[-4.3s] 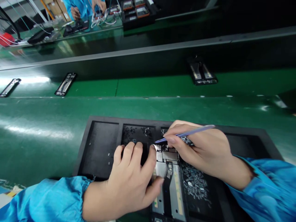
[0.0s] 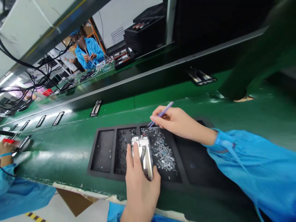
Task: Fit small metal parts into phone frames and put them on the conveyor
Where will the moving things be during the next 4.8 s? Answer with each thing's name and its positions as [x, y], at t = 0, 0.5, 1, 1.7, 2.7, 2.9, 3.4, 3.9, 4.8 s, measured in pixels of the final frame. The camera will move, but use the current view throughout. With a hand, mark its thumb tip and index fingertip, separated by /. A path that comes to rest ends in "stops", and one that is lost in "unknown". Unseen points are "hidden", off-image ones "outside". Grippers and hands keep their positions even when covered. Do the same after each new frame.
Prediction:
lavender tweezers: [160, 115] [173, 136] [175, 141] [173, 142] [172, 141] [173, 140] [174, 142] [177, 141] [170, 132]
black and silver phone frame: [143, 160] [126, 99] [135, 99] stops
black and silver phone frame: [96, 108] [96, 108] [96, 108] [107, 107] [138, 165] [136, 162] [137, 159] [141, 162] [145, 166]
left hand: [147, 167]/[134, 142] [128, 104]/[123, 89] [123, 97]/[113, 93] [110, 111]/[102, 104] [139, 171]/[135, 157] [137, 161]/[135, 152] [138, 170]/[141, 163] [143, 182]/[150, 176] [142, 193]/[152, 173]
right hand: [149, 120]/[153, 123] [162, 136]/[159, 139] [166, 143]/[161, 145] [163, 143]/[161, 146] [162, 144]/[159, 146] [163, 141]/[161, 145] [166, 143]/[158, 144] [167, 142]/[161, 143] [161, 135]/[156, 136]

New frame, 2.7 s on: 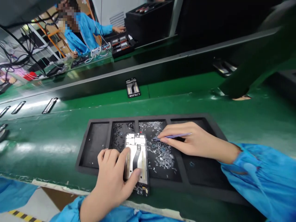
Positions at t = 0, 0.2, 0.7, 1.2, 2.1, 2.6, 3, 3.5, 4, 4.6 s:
lavender tweezers: [173, 136] [175, 135] [176, 137] [179, 136] [174, 126] [141, 117] [142, 120] [145, 116] [147, 117] [150, 115]
black and silver phone frame: [137, 163] [135, 159] [134, 154] [136, 157] [139, 161] [141, 157] stops
left hand: [135, 168]/[130, 152] [133, 157]/[131, 148] [133, 167]/[138, 159] [139, 180]/[146, 173] [137, 192]/[148, 171] [139, 178]/[149, 168] [140, 182]/[149, 168] [138, 178]/[149, 168] [139, 182]/[149, 169] [138, 182]/[149, 170]
right hand: [162, 139]/[157, 142] [163, 136]/[160, 140] [166, 138]/[158, 139] [167, 137]/[160, 138] [162, 130]/[156, 131] [133, 121]/[131, 127] [133, 126]/[130, 128] [136, 123]/[132, 123] [140, 122]/[141, 115] [142, 117]/[146, 116]

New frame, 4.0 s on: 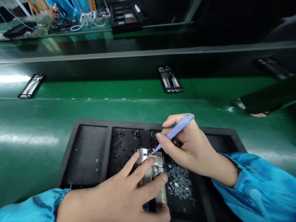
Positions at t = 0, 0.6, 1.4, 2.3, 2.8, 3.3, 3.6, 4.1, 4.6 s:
lavender tweezers: [173, 133] [178, 130] [167, 129] [163, 132] [161, 134] [165, 134] [164, 135] [167, 132] [161, 126]
black and silver phone frame: [153, 184] [152, 185] [154, 181] [152, 180] [150, 191] [149, 193] [148, 193] [149, 191] [153, 181]
left hand: [149, 221]/[166, 207] [147, 220]/[165, 207] [148, 208]/[169, 203] [151, 207]/[161, 200] [133, 155]/[140, 153] [134, 156]/[138, 154] [133, 154]/[138, 152] [133, 155]/[137, 150] [141, 168]/[138, 150]
right hand: [158, 137]/[162, 128] [162, 130]/[169, 130] [151, 131]/[147, 127] [149, 134]/[145, 135] [150, 129]/[158, 131] [153, 134]/[162, 135] [152, 135]/[161, 136] [153, 131]/[161, 133] [150, 125]/[157, 130]

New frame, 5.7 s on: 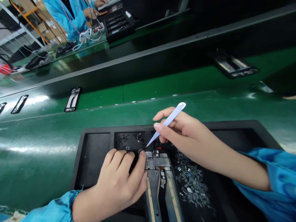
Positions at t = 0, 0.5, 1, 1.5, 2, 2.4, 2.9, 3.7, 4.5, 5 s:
lavender tweezers: [166, 124] [166, 122] [168, 111] [191, 108] [189, 132] [191, 135] [191, 136] [184, 134] [165, 139] [168, 139]
black and silver phone frame: [161, 188] [161, 188] outside hidden [132, 74] [138, 83] stops
black and silver phone frame: [73, 99] [73, 99] [73, 99] [73, 99] [73, 99] [85, 93] [99, 115] [152, 201] [163, 186] [164, 186]
left hand: [143, 170]/[144, 154] [143, 172]/[145, 154] [169, 216]/[147, 179] [133, 130]/[96, 94] [133, 86]/[122, 65] [93, 96]/[78, 90] unknown
right hand: [154, 125]/[153, 122] [153, 121]/[154, 120] [158, 107]/[159, 109] [176, 116]/[173, 115] [179, 141]/[173, 139] [180, 144]/[180, 147] [183, 146]/[183, 147] [178, 146]/[185, 148] [150, 144]/[150, 150] [150, 146]/[149, 149]

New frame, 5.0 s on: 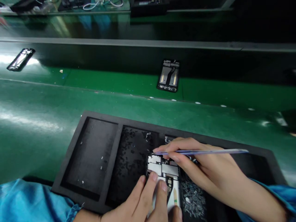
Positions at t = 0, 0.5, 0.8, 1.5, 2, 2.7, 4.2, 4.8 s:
lavender tweezers: [200, 152] [200, 153] [229, 145] [189, 138] [195, 136] hidden [173, 168] [208, 163]
black and silver phone frame: [163, 191] [164, 192] [164, 192] [164, 191] [164, 192] [164, 190] [172, 201] [171, 198]
left hand: [160, 209]/[171, 200] [162, 214]/[176, 205] [161, 217]/[177, 208] [162, 214]/[178, 206] [163, 216]/[178, 205] [162, 211]/[174, 201] outside/[180, 215] outside/[182, 217]
right hand: [171, 153]/[165, 155] [170, 154]/[161, 152] [185, 142]/[176, 138] [169, 140]/[166, 146] [175, 140]/[181, 138] unknown

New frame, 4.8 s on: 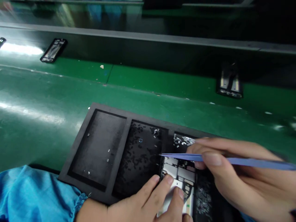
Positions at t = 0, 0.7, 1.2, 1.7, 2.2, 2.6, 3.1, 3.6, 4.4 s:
lavender tweezers: [227, 160] [253, 167] [257, 164] [294, 171] [251, 155] [227, 151] [237, 154] [257, 143] [279, 188]
black and silver phone frame: [176, 194] [174, 194] [222, 220] [219, 213] [214, 217] outside outside outside [178, 74]
left hand: [170, 220]/[187, 212] [168, 216]/[185, 209] [177, 196]/[180, 173] [170, 178]/[171, 157] [168, 178]/[173, 155] [170, 179]/[173, 159] [168, 178]/[173, 157] [174, 190]/[175, 162] [162, 86]/[157, 44]
right hand: [195, 148]/[190, 146] [222, 145]/[208, 140] [237, 149]/[222, 138] [267, 149]/[252, 137] [237, 138]/[227, 144] [219, 138]/[214, 129] [228, 139]/[227, 132] [275, 128]/[235, 127] [262, 190]/[236, 178]

